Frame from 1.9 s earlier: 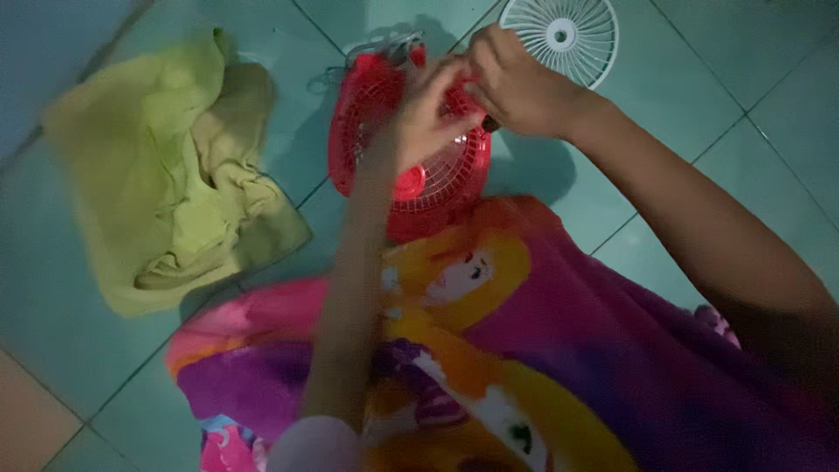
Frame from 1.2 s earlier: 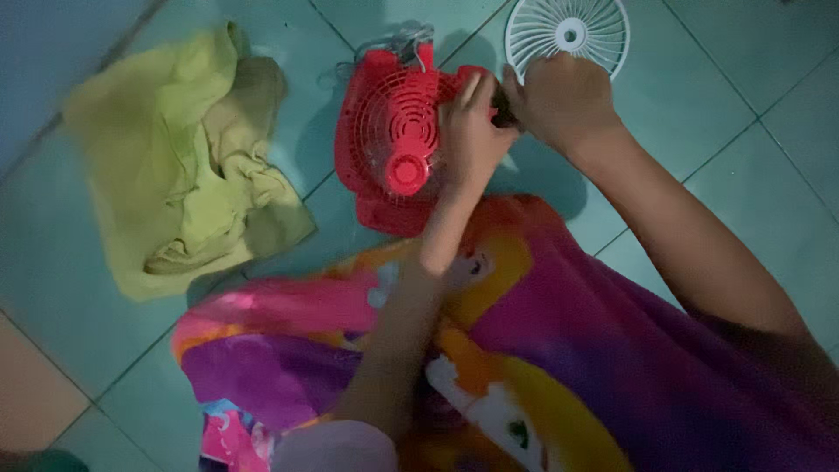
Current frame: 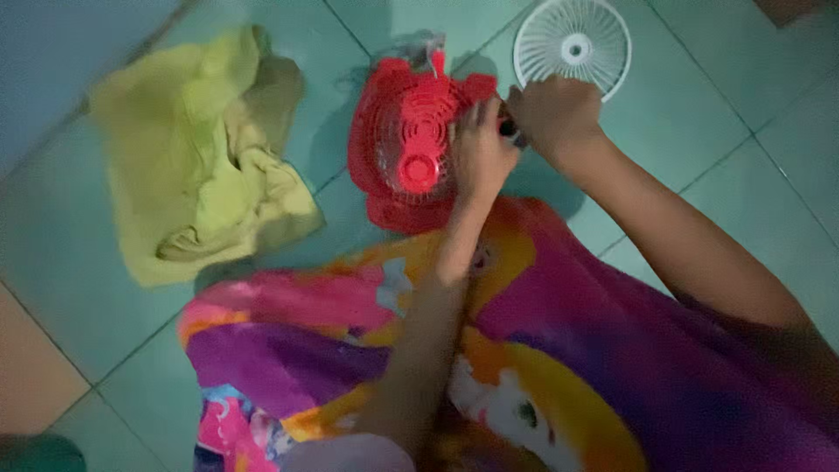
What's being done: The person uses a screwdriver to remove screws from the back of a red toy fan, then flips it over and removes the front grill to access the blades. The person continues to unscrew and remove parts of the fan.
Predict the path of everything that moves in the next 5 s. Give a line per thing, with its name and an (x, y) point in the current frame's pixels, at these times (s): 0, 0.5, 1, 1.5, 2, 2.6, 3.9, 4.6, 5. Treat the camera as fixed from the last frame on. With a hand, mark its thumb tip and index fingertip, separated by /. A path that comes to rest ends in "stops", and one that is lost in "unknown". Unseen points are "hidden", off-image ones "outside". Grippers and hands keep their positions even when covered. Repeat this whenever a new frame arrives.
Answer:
black and orange screwdriver: (511, 127) (497, 100) (505, 124) (503, 121) (487, 121) (509, 103) (505, 108) (505, 123) (488, 114)
left hand: (518, 137)/(499, 101) (508, 132)/(504, 100) (515, 131)/(499, 109) (523, 127)/(488, 114) (508, 142)/(483, 93) (515, 131)/(504, 108) (509, 137)/(511, 103) (519, 139)/(491, 105) (501, 145)/(514, 86)
right hand: (529, 125)/(532, 109) (509, 112)/(514, 93) (510, 130)/(521, 99) (516, 140)/(506, 99) (494, 141)/(509, 116) (536, 122)/(496, 114) (518, 138)/(492, 111) (510, 104)/(537, 117) (507, 120)/(523, 106)

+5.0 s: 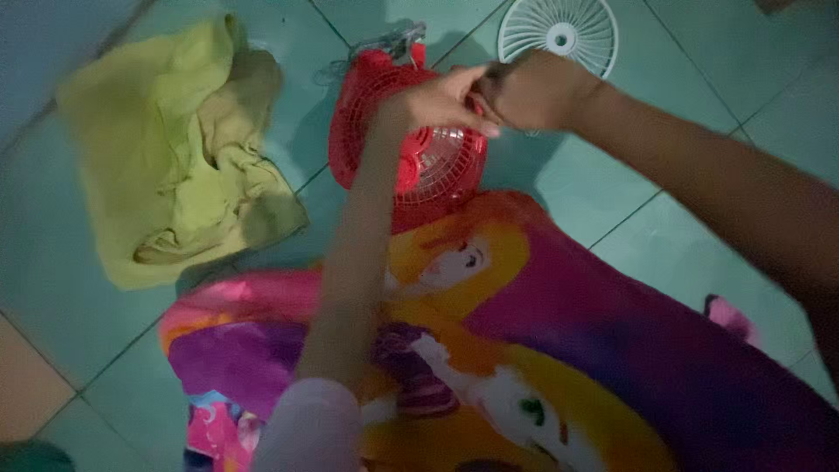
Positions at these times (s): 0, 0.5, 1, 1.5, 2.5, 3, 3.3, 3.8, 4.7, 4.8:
black and orange screwdriver: (478, 104) (487, 106) (505, 101) (487, 107) (498, 128) (489, 117) (470, 96) (489, 104) (493, 119) (490, 122)
left hand: (493, 135)/(504, 75) (493, 126)/(502, 96) (510, 130)/(502, 82) (512, 119)/(491, 78) (516, 142)/(488, 105) (481, 126)/(486, 100) (494, 133)/(491, 99) (517, 124)/(492, 92) (507, 132)/(483, 111) (508, 130)/(485, 104)
right hand: (498, 109)/(514, 95) (508, 124)/(503, 106) (493, 104)/(517, 81) (500, 95)/(519, 92) (499, 89)/(528, 116) (495, 106)/(502, 90) (492, 121)/(481, 97) (503, 102)/(506, 86) (491, 100)/(527, 123) (489, 110)/(507, 111)

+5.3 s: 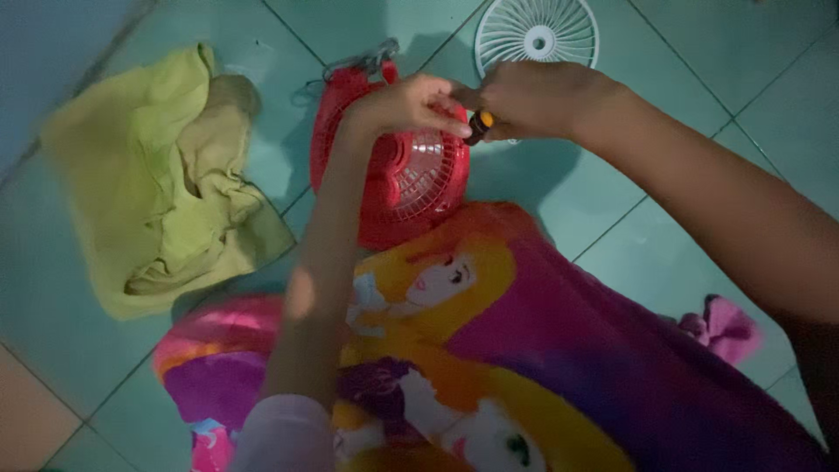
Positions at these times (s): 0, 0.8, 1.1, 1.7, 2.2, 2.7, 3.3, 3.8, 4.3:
black and orange screwdriver: (481, 123) (483, 126) (474, 114) (487, 119) (473, 115) (455, 110) (477, 138) (490, 134) (476, 137)
left hand: (466, 138)/(472, 110) (502, 136)/(476, 104) (483, 141)/(484, 92) (496, 142)/(476, 99) (485, 141)/(476, 106) (482, 140)/(467, 110) (484, 146)/(457, 116) (394, 84)/(374, 60) (405, 74)/(393, 47)
right hand: (486, 143)/(471, 104) (482, 114)/(518, 125) (486, 130)/(492, 119) (478, 154)/(464, 117) (480, 129)/(499, 119) (497, 110)/(473, 107) (474, 129)/(498, 109) (474, 144)/(504, 108) (481, 150)/(476, 134)

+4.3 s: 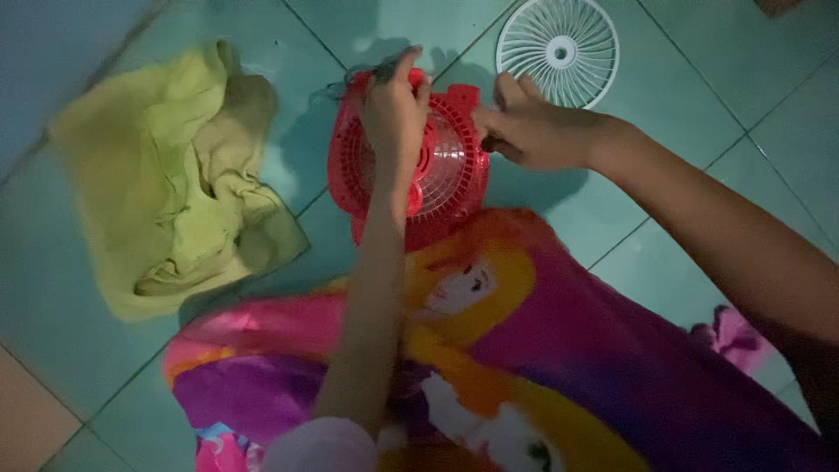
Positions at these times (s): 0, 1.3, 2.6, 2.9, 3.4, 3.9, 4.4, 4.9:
black and orange screwdriver: (494, 140) (508, 160) (526, 156) (527, 159) (521, 148) (511, 153) (563, 147) (561, 150)
left hand: (425, 76)/(415, 50) (416, 92)/(406, 87) (435, 94)/(420, 79) (433, 96)/(418, 81) (433, 98)/(419, 81) (435, 95)/(423, 81) (421, 100)/(409, 92) (420, 100)/(403, 89)
right hand: (499, 153)/(494, 138) (522, 196)/(504, 166) (520, 178)/(539, 147) (518, 181)/(537, 141) (519, 162)/(534, 115) (522, 182)/(516, 154) (551, 159)/(574, 141) (559, 147)/(574, 141)

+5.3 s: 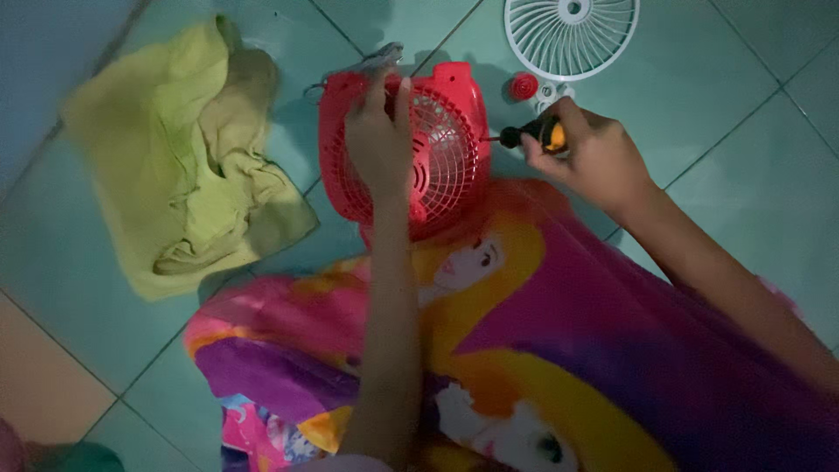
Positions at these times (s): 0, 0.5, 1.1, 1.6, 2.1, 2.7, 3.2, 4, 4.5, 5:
black and orange screwdriver: (536, 135) (496, 134) (489, 134) (487, 128) (483, 132) (496, 130) (509, 129) (524, 142) (519, 144) (496, 135)
left hand: (407, 83)/(390, 71) (409, 81)/(400, 73) (409, 74)/(399, 66) (407, 77)/(398, 70) (410, 75)/(392, 62) (412, 80)/(396, 67) (421, 81)/(400, 62) (449, 66)/(435, 51) (439, 66)/(426, 55) (427, 64)/(413, 54)
right hand: (524, 145)/(553, 126) (483, 149)/(479, 99) (483, 142)/(471, 137) (485, 133)/(489, 101) (479, 144)/(476, 120) (498, 152)/(486, 116) (507, 142)/(516, 113) (526, 137)/(547, 118) (525, 140)/(547, 119) (486, 114)/(522, 97)

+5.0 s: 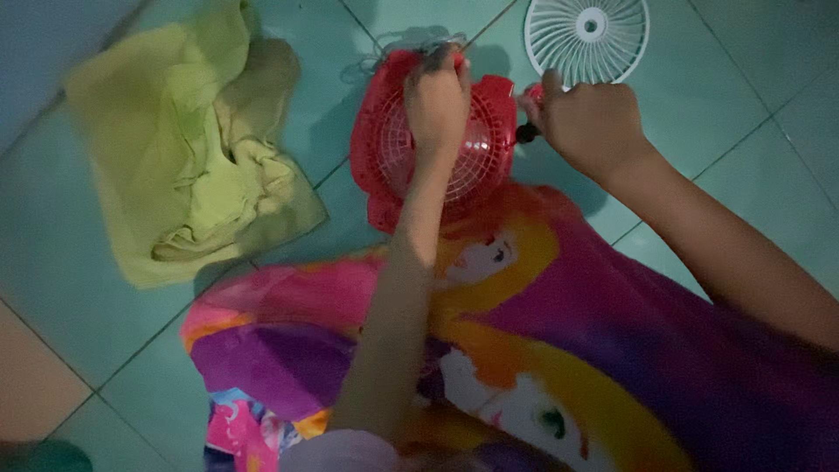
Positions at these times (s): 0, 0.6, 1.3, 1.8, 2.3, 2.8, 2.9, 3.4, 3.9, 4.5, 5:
black and orange screwdriver: (531, 131) (524, 134) (522, 120) (516, 119) (523, 103) (523, 123) (525, 109) (521, 123) (522, 112) (510, 131) (533, 115)
left hand: (465, 64)/(451, 55) (488, 112)/(445, 69) (533, 136)/(527, 97) (513, 151)/(500, 141) (535, 121)/(509, 91) (521, 137)/(513, 95) (529, 134)/(507, 96) (518, 141)/(506, 104) (525, 136)/(502, 111) (517, 139)/(498, 129) (448, 123)/(426, 95)
right hand: (525, 110)/(558, 97) (518, 112)/(553, 115) (527, 98)/(563, 76) (538, 141)/(509, 126) (523, 102)/(549, 90) (529, 157)/(502, 113) (501, 129)/(528, 59) (527, 147)/(521, 117) (515, 139)/(569, 140) (522, 124)/(535, 120) (549, 134)/(518, 128)

